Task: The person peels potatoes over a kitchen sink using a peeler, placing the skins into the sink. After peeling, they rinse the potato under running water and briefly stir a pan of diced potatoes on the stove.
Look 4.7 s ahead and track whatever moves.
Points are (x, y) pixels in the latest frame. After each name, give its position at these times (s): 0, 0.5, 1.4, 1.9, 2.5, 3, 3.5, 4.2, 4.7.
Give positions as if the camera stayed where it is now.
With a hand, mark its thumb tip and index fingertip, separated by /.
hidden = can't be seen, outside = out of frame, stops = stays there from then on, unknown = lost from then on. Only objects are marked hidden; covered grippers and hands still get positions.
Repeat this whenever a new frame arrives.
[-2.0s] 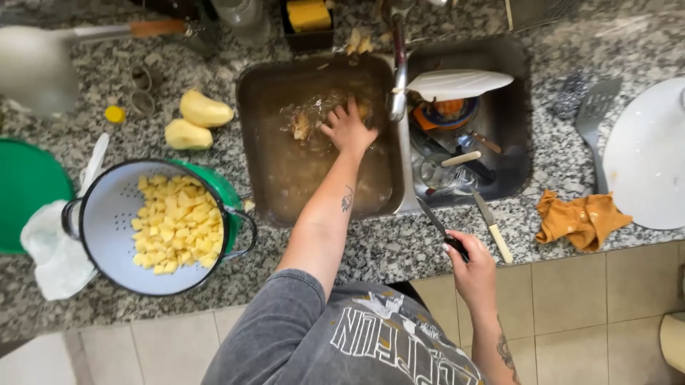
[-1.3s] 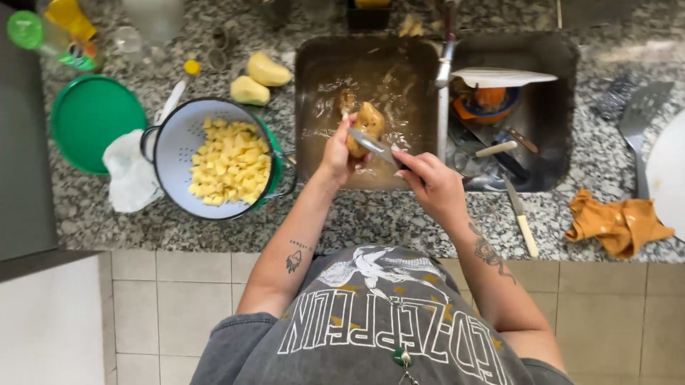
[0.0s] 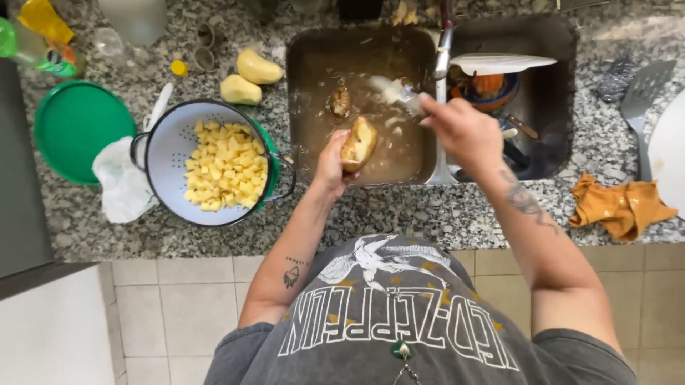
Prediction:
large potato: (359, 144) (365, 151) (364, 144) (364, 143) (365, 145) (367, 128) (357, 139) (384, 154) (375, 152)
black-handled metal peeler: (417, 104) (424, 106) (398, 152) (396, 144) (426, 110) (418, 169) (405, 123) (447, 124) (444, 116)
left hand: (347, 136)/(354, 137) (351, 126)/(374, 137) (349, 132)/(362, 138) (348, 131)/(361, 137) (352, 130)/(371, 137) (357, 126)/(358, 124) (341, 127)/(359, 130) (401, 181)/(382, 147) (398, 181)/(378, 148)
right hand: (430, 121)/(422, 102) (434, 118)/(426, 104) (435, 130)/(428, 121) (412, 152)/(403, 146) (434, 127)/(429, 109) (415, 151)/(404, 163) (412, 143)/(409, 137) (452, 135)/(451, 119) (453, 129)/(449, 115)

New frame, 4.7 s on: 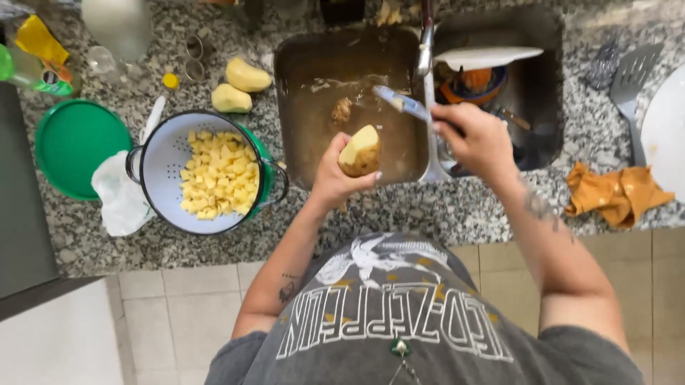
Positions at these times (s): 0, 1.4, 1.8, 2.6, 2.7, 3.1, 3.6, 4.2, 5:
large potato: (360, 152) (352, 141) (356, 142) (354, 144) (356, 143) (353, 144) (352, 137) stops
black-handled metal peeler: (425, 113) (409, 118) (394, 142) (414, 114) (378, 153) (412, 116) (409, 110) (391, 135) (378, 146)
left hand: (384, 180)/(363, 148) (379, 161)/(355, 143) (374, 163)/(361, 147) (379, 172)/(371, 159) (378, 171)/(371, 157) (380, 172)/(373, 159) (373, 166)/(375, 152) (372, 162)/(374, 149) (334, 126)/(359, 134)
right hand: (435, 126)/(430, 112) (419, 132)/(416, 118) (409, 143)/(405, 129) (419, 129)/(418, 114) (393, 165)/(386, 148) (417, 130)/(417, 119) (419, 129)/(416, 115) (400, 151)/(396, 136) (392, 164)/(386, 143)

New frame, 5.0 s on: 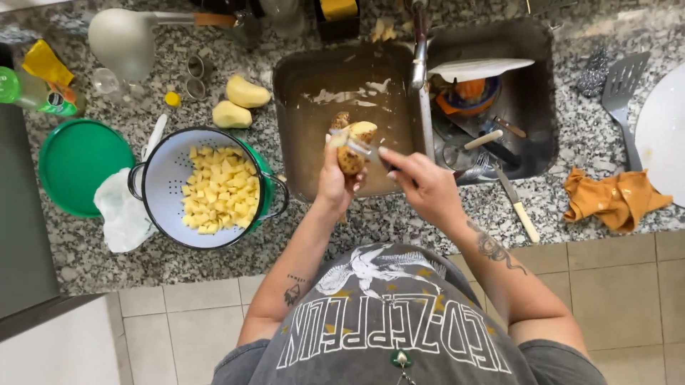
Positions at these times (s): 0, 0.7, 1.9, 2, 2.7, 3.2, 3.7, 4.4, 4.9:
large potato: (354, 148) (352, 148) (350, 152) (350, 157) (341, 144) (354, 151) (349, 154) (348, 149) (352, 157)
black-handled metal peeler: (377, 157) (399, 116) (408, 110) (383, 132) (374, 146) (414, 114) (408, 110) (368, 159) (387, 145)
left hand: (333, 139)/(357, 146) (328, 141)/(344, 143) (331, 140)/(364, 150) (331, 140)/(365, 152) (370, 160)/(327, 112) (368, 183)/(348, 125) (361, 188)/(343, 135) (364, 186)/(355, 147) (367, 193)/(347, 132)
right hand: (391, 174)/(385, 154) (411, 132)/(398, 123) (417, 127)/(412, 110) (399, 147)/(392, 131) (375, 162)/(366, 146) (427, 133)/(420, 115) (423, 125)/(415, 110) (394, 168)/(376, 155) (414, 158)/(393, 150)

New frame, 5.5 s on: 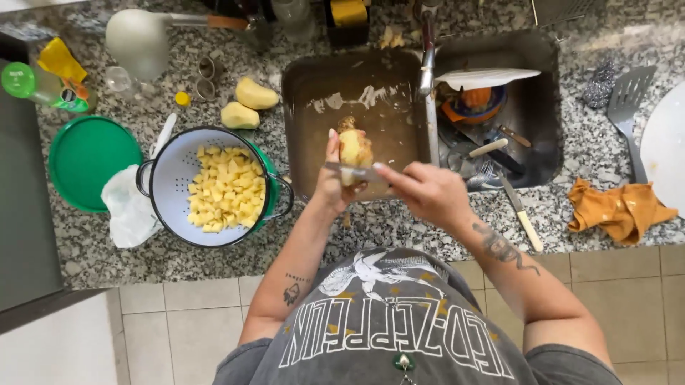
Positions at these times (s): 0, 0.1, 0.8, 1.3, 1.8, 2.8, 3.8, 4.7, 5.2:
large potato: (354, 154) (352, 154) (355, 161) (356, 162) (352, 160) (357, 168) (354, 157) (354, 163) (350, 154)
black-handled metal peeler: (375, 175) (397, 137) (380, 153) (393, 135) (395, 131) (409, 120) (376, 155) (374, 161) (384, 149)
left hand: (331, 137)/(362, 143) (330, 137)/(353, 150) (334, 136)/(362, 133) (341, 136)/(365, 146) (334, 139)/(348, 136) (342, 137)/(367, 153) (333, 132)/(360, 136) (339, 135)/(358, 139) (332, 133)/(352, 140)
right hand: (392, 186)/(380, 171) (410, 152)/(401, 133) (403, 168)/(388, 152) (409, 148)/(392, 132) (412, 146)/(399, 129) (421, 136)/(412, 122) (390, 173)/(375, 156) (394, 177)/(382, 158) (397, 168)/(391, 147)

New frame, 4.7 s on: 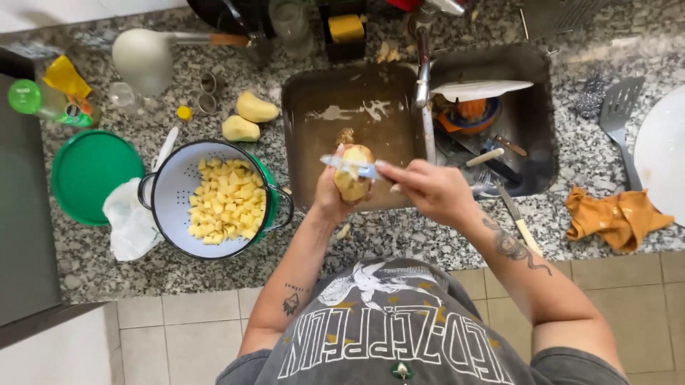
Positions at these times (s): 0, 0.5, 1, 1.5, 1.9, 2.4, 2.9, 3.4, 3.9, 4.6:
large potato: (354, 173) (350, 164) (350, 166) (346, 167) (350, 171) (351, 168) (355, 173) (368, 173) (362, 167) (354, 164)
black-handled metal peeler: (374, 171) (384, 160) (393, 142) (382, 150) (368, 181) (371, 180) (389, 137) (383, 144) (389, 174) (398, 143)
left hand: (340, 146)/(358, 150) (333, 143)/(352, 150) (334, 149)/(359, 152) (333, 147)/(360, 150) (336, 151)/(363, 154) (338, 148)/(364, 156) (343, 152)/(371, 163) (387, 209)/(371, 151) (375, 193)/(362, 164) (368, 180)/(356, 162)
right hand: (394, 186)/(382, 168) (396, 178)/(391, 158) (405, 159)/(397, 143) (398, 167)/(386, 151) (389, 193)/(375, 177) (393, 192)/(379, 176) (394, 157)/(392, 121) (374, 176)/(377, 151) (402, 188)/(394, 172) (410, 157)/(400, 143)

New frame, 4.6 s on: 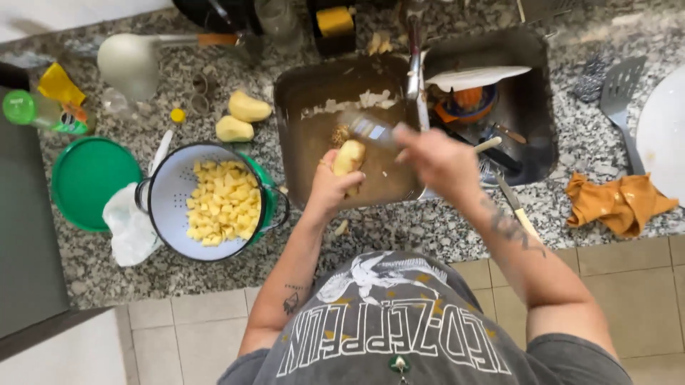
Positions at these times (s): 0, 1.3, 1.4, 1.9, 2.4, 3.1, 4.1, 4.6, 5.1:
large potato: (348, 160) (346, 160) (345, 163) (361, 165) (353, 164) stops
black-handled metal peeler: (390, 137) (384, 147) (400, 138) (396, 152) (373, 177) (374, 173) (387, 157) (376, 167) (383, 148)
left hand: (362, 175)/(350, 158) (357, 171)/(362, 163) (356, 173)/(364, 162) (366, 165)/(363, 148) (376, 187)/(358, 162) (378, 193)/(360, 168) (364, 165)/(357, 154) (370, 192)/(358, 169) (365, 199)/(371, 171)
right hand: (402, 151)/(391, 137) (398, 163)/(385, 148) (411, 152)/(404, 136) (401, 148)/(389, 136) (388, 187)/(378, 168) (390, 182)/(375, 164) (398, 173)/(391, 152) (389, 182)/(380, 160) (397, 159)/(387, 145)

